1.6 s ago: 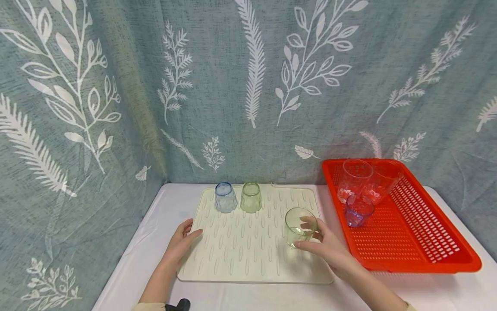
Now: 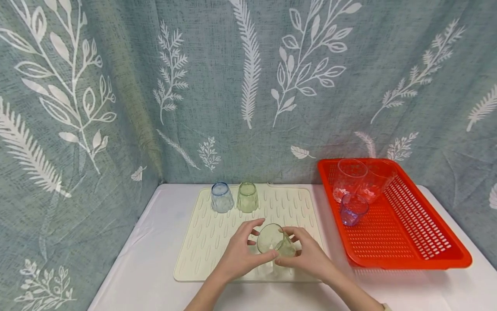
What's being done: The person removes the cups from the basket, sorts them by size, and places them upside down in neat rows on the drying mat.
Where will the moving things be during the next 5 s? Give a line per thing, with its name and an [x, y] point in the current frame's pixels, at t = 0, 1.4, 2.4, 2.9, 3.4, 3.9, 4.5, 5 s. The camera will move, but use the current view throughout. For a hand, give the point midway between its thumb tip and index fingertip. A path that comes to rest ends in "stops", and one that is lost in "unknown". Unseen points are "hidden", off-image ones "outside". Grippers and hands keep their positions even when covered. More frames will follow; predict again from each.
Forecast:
small green transparent cup: [276, 242] [274, 237] [275, 222] [276, 213] [278, 205] [275, 200] stops
left hand: [261, 232] [251, 226] [207, 228] [180, 229] stops
right hand: [266, 242] [270, 232] [272, 217] [271, 205] [271, 196] [266, 191] stops

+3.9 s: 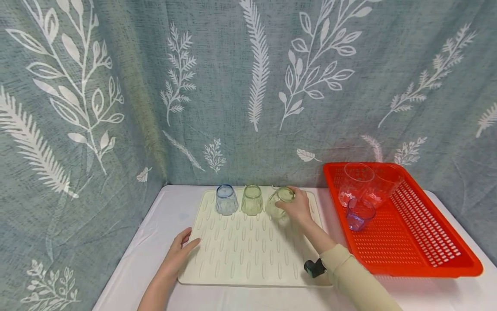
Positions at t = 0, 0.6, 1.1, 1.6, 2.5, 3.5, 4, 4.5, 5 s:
right hand: [271, 194] [268, 193] [267, 193] [274, 194] [323, 194] [355, 205] [355, 213] [347, 214] unknown

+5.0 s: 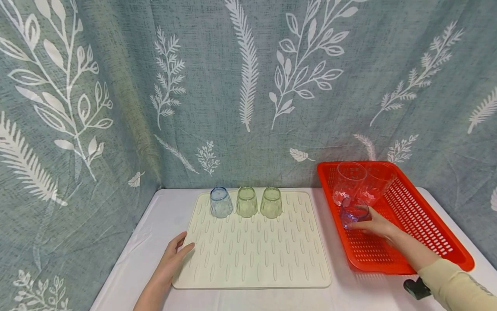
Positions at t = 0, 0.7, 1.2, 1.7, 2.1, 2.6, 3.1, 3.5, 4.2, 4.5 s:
small blue transparent cup: [355, 210] [356, 204] [353, 194] [331, 198] [307, 209] [288, 220] [285, 227] [284, 230] [277, 237] [276, 240]
left hand: [182, 235] [183, 234] [183, 234] [184, 234] [183, 234] [183, 235] [186, 235] [212, 225] [257, 230] [261, 231]

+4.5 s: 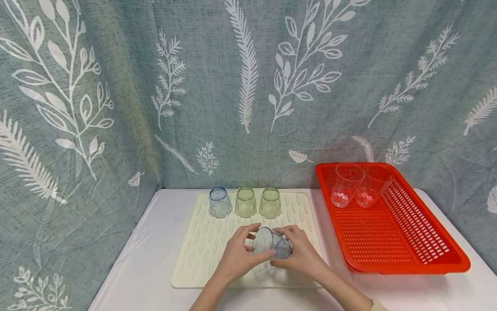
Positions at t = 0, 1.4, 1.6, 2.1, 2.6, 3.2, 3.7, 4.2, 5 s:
small blue transparent cup: [273, 244] [268, 237] [270, 236] [286, 221] [293, 215] [299, 206] [297, 204] stops
left hand: [258, 234] [243, 228] [240, 231] [191, 234] [179, 238] [177, 238] [178, 238] [178, 239] [174, 240]
right hand: [261, 244] [265, 232] [267, 230] [282, 217] [289, 207] [291, 199] [288, 196] [287, 196] [286, 204]

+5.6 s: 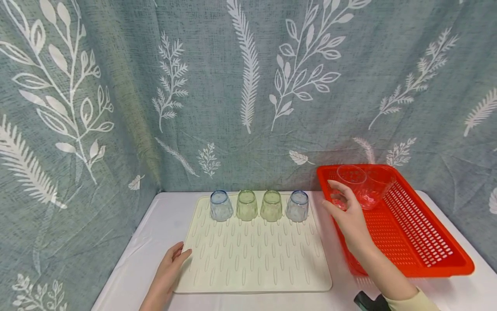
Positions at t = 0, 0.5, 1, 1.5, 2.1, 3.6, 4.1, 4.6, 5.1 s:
tall pink transparent cup: [375, 188] [375, 188] [375, 188] [375, 188] [370, 176] [384, 168] [391, 163] [361, 169] [318, 196]
right hand: [312, 189] [350, 157] [368, 162] [371, 179] [357, 182] [364, 171] [367, 166] [338, 177] [297, 203]

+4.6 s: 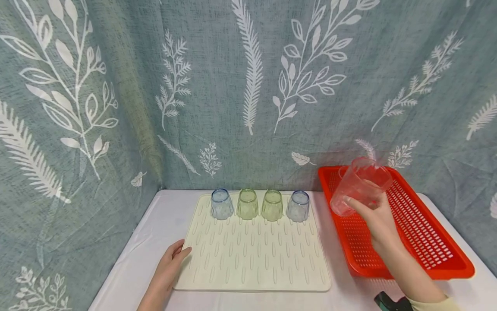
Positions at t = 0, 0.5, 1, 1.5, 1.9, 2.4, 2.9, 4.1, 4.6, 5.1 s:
tall pink transparent cup: [360, 187] [311, 210] [290, 229] [284, 234] [278, 237] [269, 243] [264, 247] [265, 238] [260, 239] [250, 232]
left hand: [179, 240] [179, 240] [179, 240] [188, 237] [231, 232] [250, 234] [254, 236] [229, 226] [225, 229] [184, 234]
right hand: [342, 187] [296, 211] [279, 228] [273, 234] [269, 238] [265, 244] [262, 246] [271, 232] [268, 230] [257, 218]

